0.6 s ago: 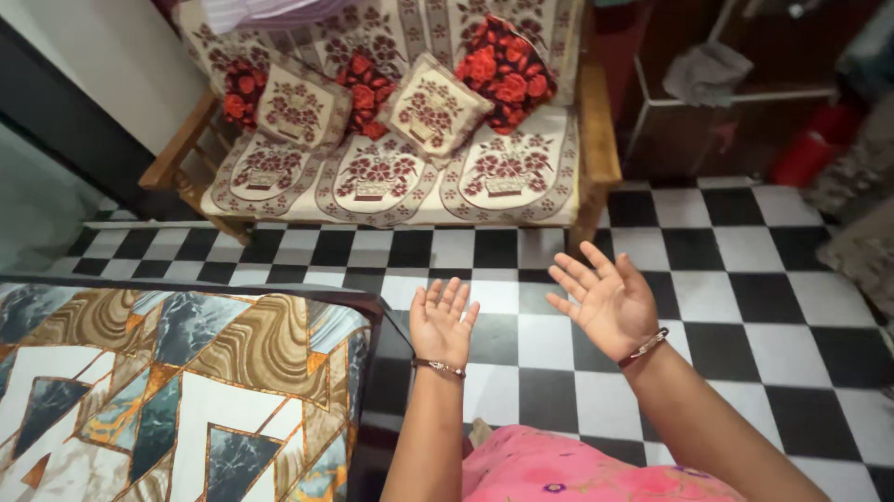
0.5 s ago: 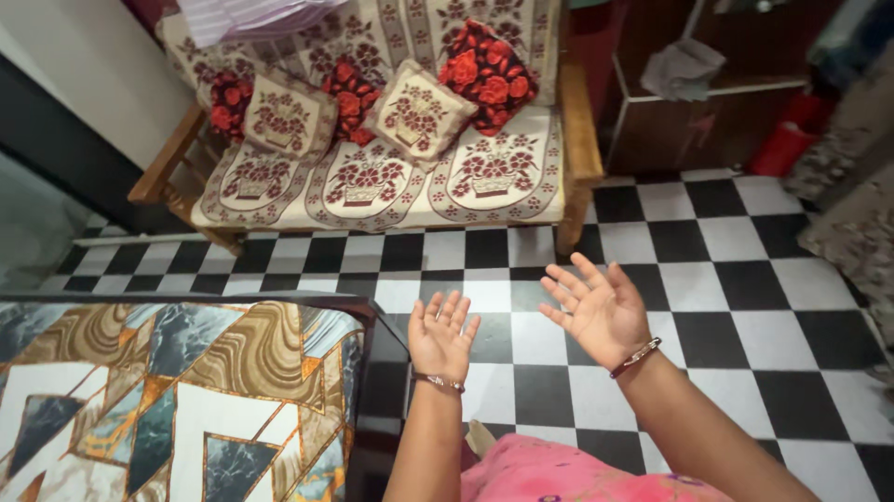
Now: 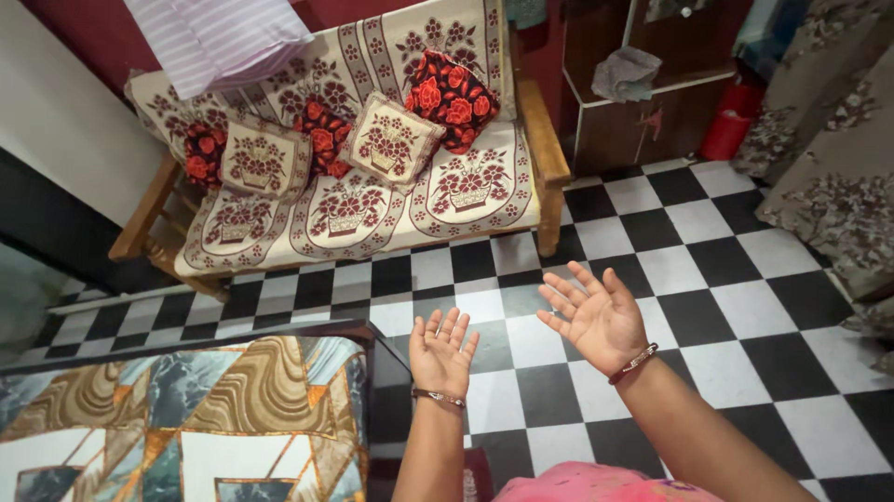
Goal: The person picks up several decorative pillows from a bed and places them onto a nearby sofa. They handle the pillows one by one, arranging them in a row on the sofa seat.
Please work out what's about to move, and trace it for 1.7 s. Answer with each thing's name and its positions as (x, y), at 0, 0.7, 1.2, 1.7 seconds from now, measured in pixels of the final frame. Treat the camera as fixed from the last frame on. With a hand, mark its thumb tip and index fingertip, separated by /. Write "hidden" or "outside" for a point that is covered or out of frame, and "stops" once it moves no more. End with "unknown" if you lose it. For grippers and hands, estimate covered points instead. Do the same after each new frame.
left hand: (417, 321)/(440, 311) (433, 348)/(399, 325) (448, 363)/(407, 326) (453, 363)/(412, 329)
right hand: (609, 270)/(568, 265) (526, 339)/(544, 296) (530, 362)/(544, 309) (540, 357)/(550, 307)

